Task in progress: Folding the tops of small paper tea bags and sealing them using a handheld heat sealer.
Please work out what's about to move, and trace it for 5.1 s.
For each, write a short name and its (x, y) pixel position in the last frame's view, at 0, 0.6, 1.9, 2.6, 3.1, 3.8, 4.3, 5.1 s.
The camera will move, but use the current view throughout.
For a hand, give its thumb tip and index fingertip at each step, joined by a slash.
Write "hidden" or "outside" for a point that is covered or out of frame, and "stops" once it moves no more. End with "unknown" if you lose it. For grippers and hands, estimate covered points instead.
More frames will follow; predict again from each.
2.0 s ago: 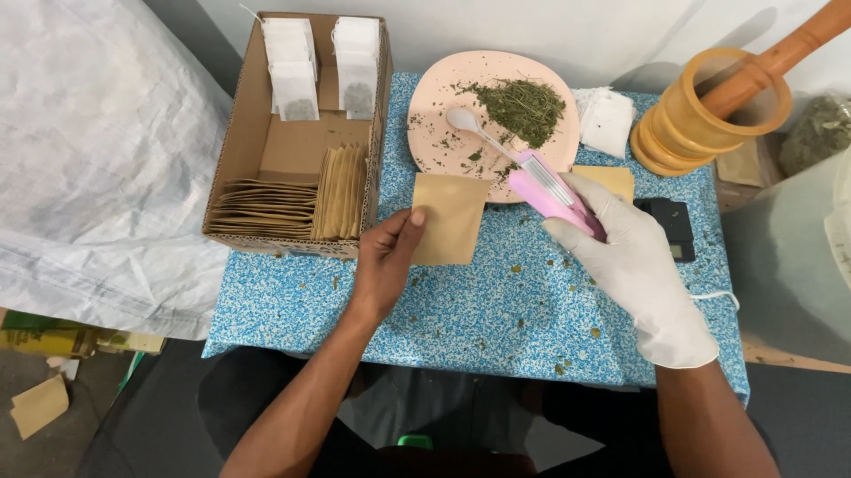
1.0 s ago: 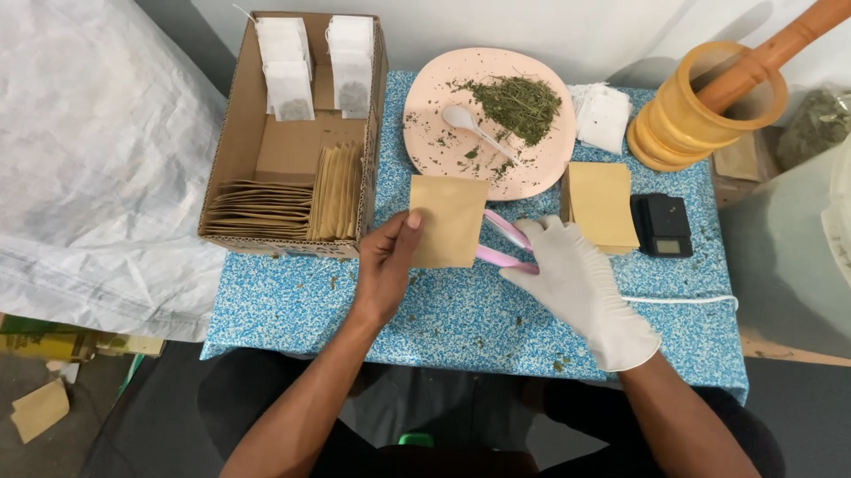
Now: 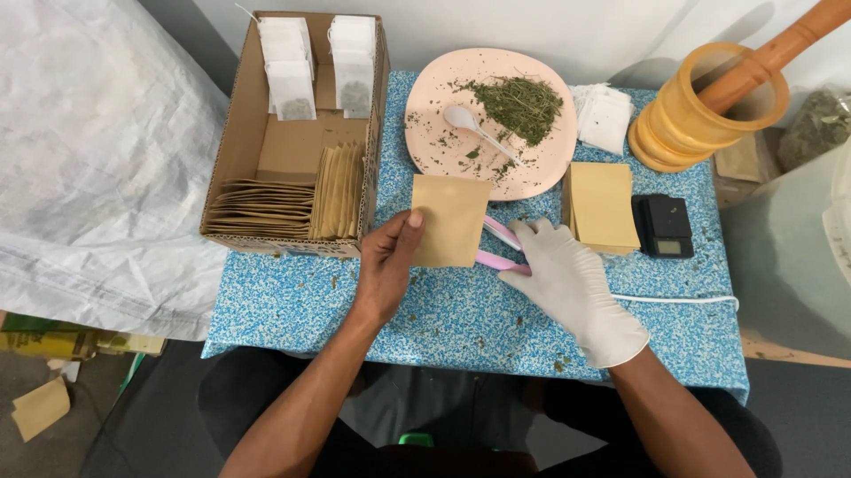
brown paper envelope: (448, 220) (441, 212) (477, 246) (476, 258) (479, 264) (250, 119) (271, 146) (278, 169)
left hand: (409, 222)/(432, 227) (402, 206)/(444, 215) (438, 225)/(450, 208) (461, 249)/(476, 235) (475, 257)/(490, 253) (234, 112)/(245, 87) (263, 135)/(275, 122) (283, 168)/(290, 158)
right hand: (502, 271)/(514, 226) (477, 245)/(476, 234) (526, 226)/(513, 220) (522, 237)/(508, 231) (509, 251)/(500, 252) (558, 224)/(542, 207) (556, 218)/(540, 203) (542, 223)/(527, 207)

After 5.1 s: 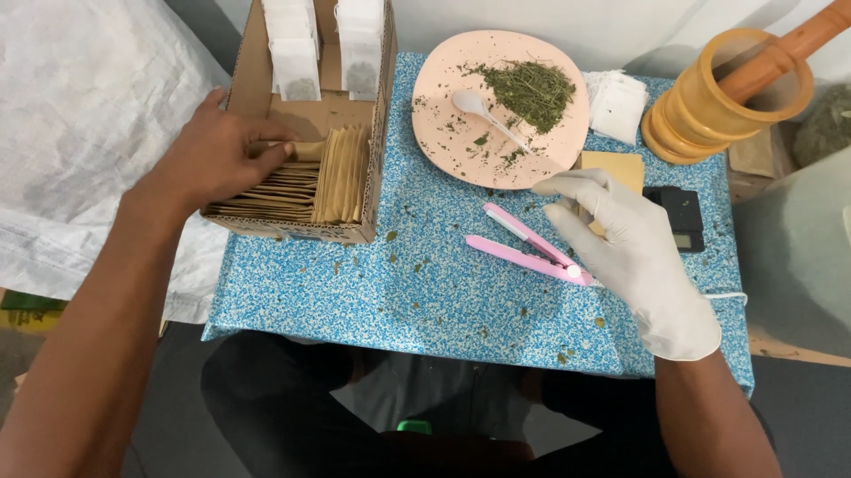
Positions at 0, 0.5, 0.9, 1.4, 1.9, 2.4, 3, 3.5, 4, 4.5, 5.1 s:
white filled tea bag: (295, 70) (295, 70) (295, 70) (295, 70) (295, 70) (295, 70) (295, 58) (298, 50) (375, 53) (524, 196) (519, 223)
left hand: (287, 149)/(294, 140) (285, 145)/(293, 158) (335, 135)/(321, 155) (319, 148)/(302, 175) (319, 154)/(304, 180) (312, 99)/(303, 118) (312, 94)/(323, 80) (295, 86)/(300, 97) (365, 113)/(365, 98) (489, 245)/(503, 232) (486, 260)/(492, 233)
right hand: (554, 212)/(539, 195) (547, 216)/(531, 197) (450, 270)/(445, 249) (464, 246)/(477, 196) (468, 240)/(486, 191) (468, 237)/(497, 185) (470, 236)/(498, 183) (472, 235)/(499, 182) (523, 206)/(515, 171) (515, 205)/(521, 198) (529, 217)/(523, 204)

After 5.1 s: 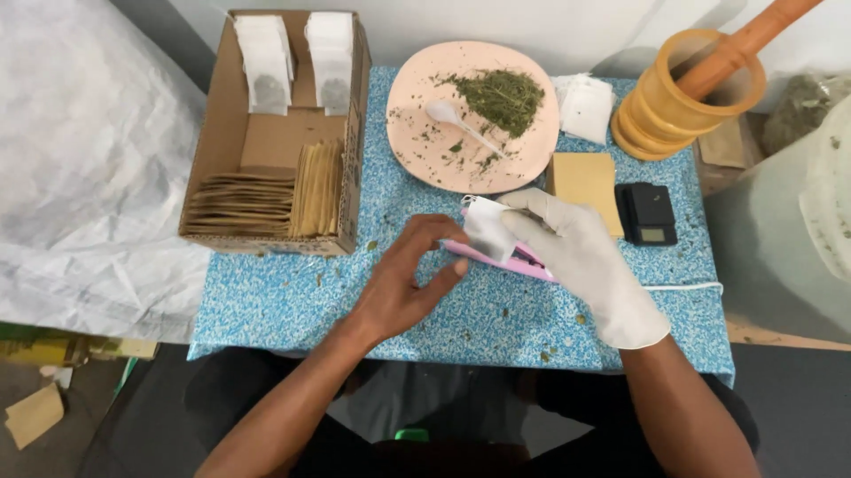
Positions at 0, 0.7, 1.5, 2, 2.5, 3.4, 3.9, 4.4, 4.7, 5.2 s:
pink handheld heat sealer: (508, 255) (508, 255) (502, 250) (536, 241) (527, 246) (507, 256) (508, 257) (500, 260) (495, 262) (493, 261)
white filled tea bag: (489, 228) (480, 256) (429, 217) (434, 219) (465, 250) (482, 262) (482, 262) (477, 258) (473, 260) (474, 273)
left hand: (465, 266)/(468, 239) (467, 266)/(471, 208) (419, 231)/(410, 174) (423, 234)/(413, 179) (454, 262)/(453, 219) (464, 271)/(469, 230) (463, 271)/(470, 230) (465, 280)/(462, 217) (464, 285)/(457, 210) (460, 283)/(452, 204)
right hand: (505, 221)/(498, 210) (488, 235)/(473, 232) (492, 277)/(512, 228) (533, 268)/(527, 239) (535, 275)/(522, 236) (512, 274)/(501, 250) (509, 269)/(500, 260) (508, 276)/(500, 256) (503, 279)/(495, 263) (508, 277)/(495, 250)

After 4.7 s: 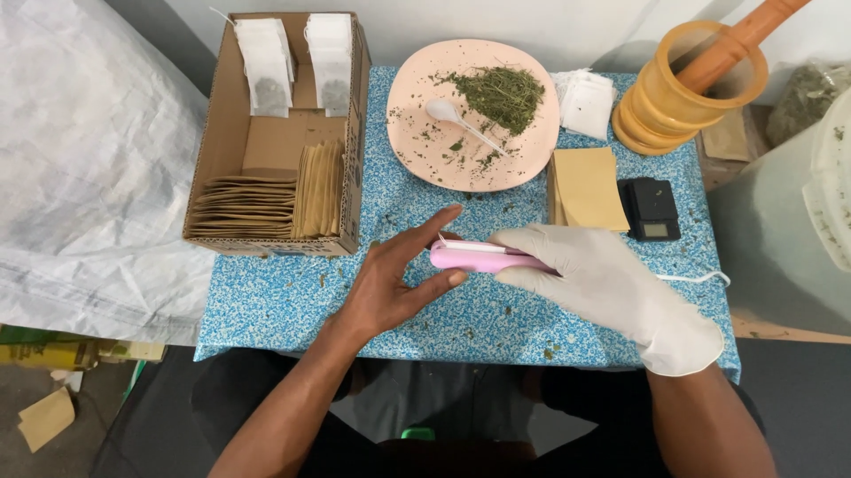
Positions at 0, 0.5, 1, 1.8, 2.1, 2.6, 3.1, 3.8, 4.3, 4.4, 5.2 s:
left hand: (461, 281)/(453, 207) (457, 279)/(447, 201) (454, 275)/(454, 209) (461, 285)/(458, 207) (456, 273)/(462, 228) (451, 269)/(455, 231) (447, 268)/(451, 229) stops
right hand: (500, 274)/(493, 259) (505, 273)/(492, 246) (502, 277)/(490, 245) (498, 277)/(487, 244) (496, 275)/(487, 242) (492, 271)/(480, 243) (492, 269)/(477, 247) (492, 272)/(476, 246) (492, 271)/(479, 250) (489, 271)/(476, 246) (487, 263)/(432, 236)

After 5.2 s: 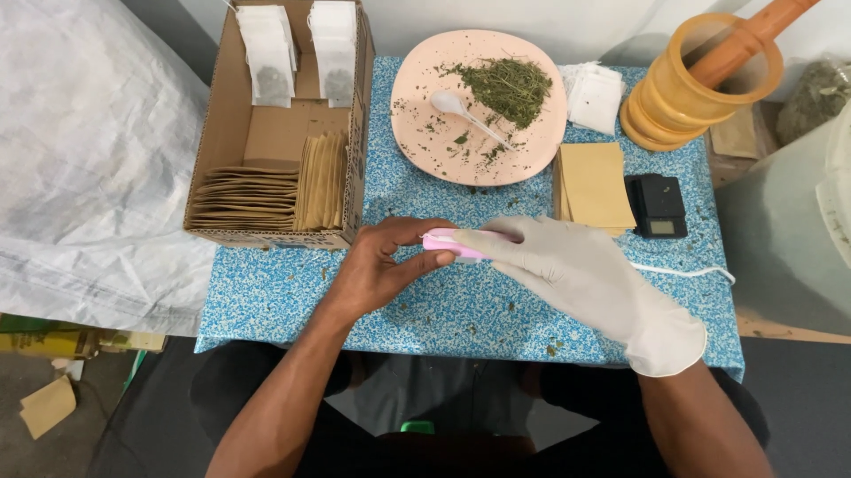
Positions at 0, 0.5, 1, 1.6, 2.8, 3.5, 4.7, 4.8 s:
pink handheld heat sealer: (483, 246) (482, 243) (484, 246) (485, 248) (487, 224) stops
white filled tea bag: (465, 252) (463, 250) (465, 247) (466, 249) (461, 236) stops
left hand: (450, 260)/(454, 227) (449, 259)/(454, 226) (448, 264)/(453, 224) (450, 264)/(455, 225) (455, 247)/(462, 242) stops
right hand: (492, 259)/(437, 231) (522, 255)/(433, 232) (488, 272)/(477, 207) (479, 264)/(484, 246) (491, 239)/(482, 229) (489, 236)/(482, 244) (483, 227)/(486, 251) (483, 228)/(485, 252)

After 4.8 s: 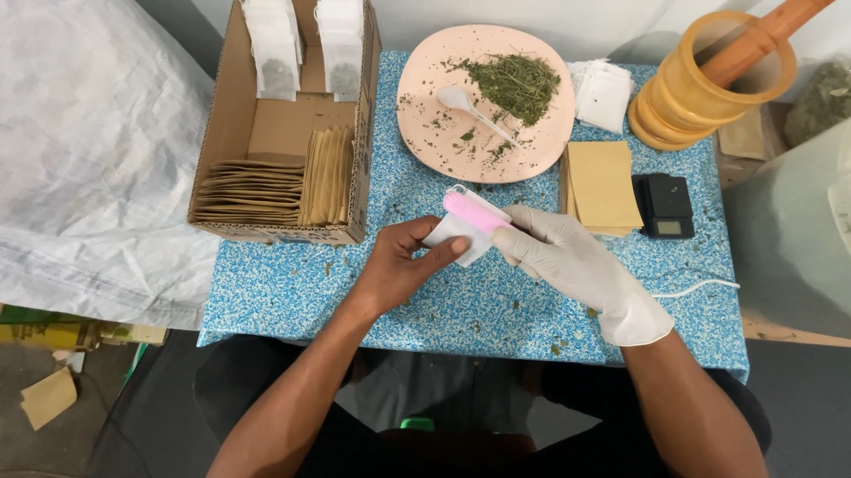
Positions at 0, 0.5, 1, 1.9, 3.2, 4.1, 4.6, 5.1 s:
pink handheld heat sealer: (491, 219) (491, 218) (490, 220) (492, 220) (499, 184) stops
white filled tea bag: (463, 234) (463, 234) (466, 240) (466, 238) (477, 201) stops
left hand: (461, 245)/(463, 242) (459, 243)/(462, 242) (451, 231)/(466, 237) (457, 236)/(467, 241) (472, 194)/(471, 204) (466, 201)/(471, 202) (467, 202)/(470, 205) (464, 207)/(468, 209)
right hand: (491, 225)/(493, 249) (489, 225)/(495, 250) (487, 226)/(493, 249) (488, 232)/(486, 239) (499, 201)/(508, 213) (491, 206)/(493, 209) (495, 202)/(493, 210) (488, 202)/(493, 210)

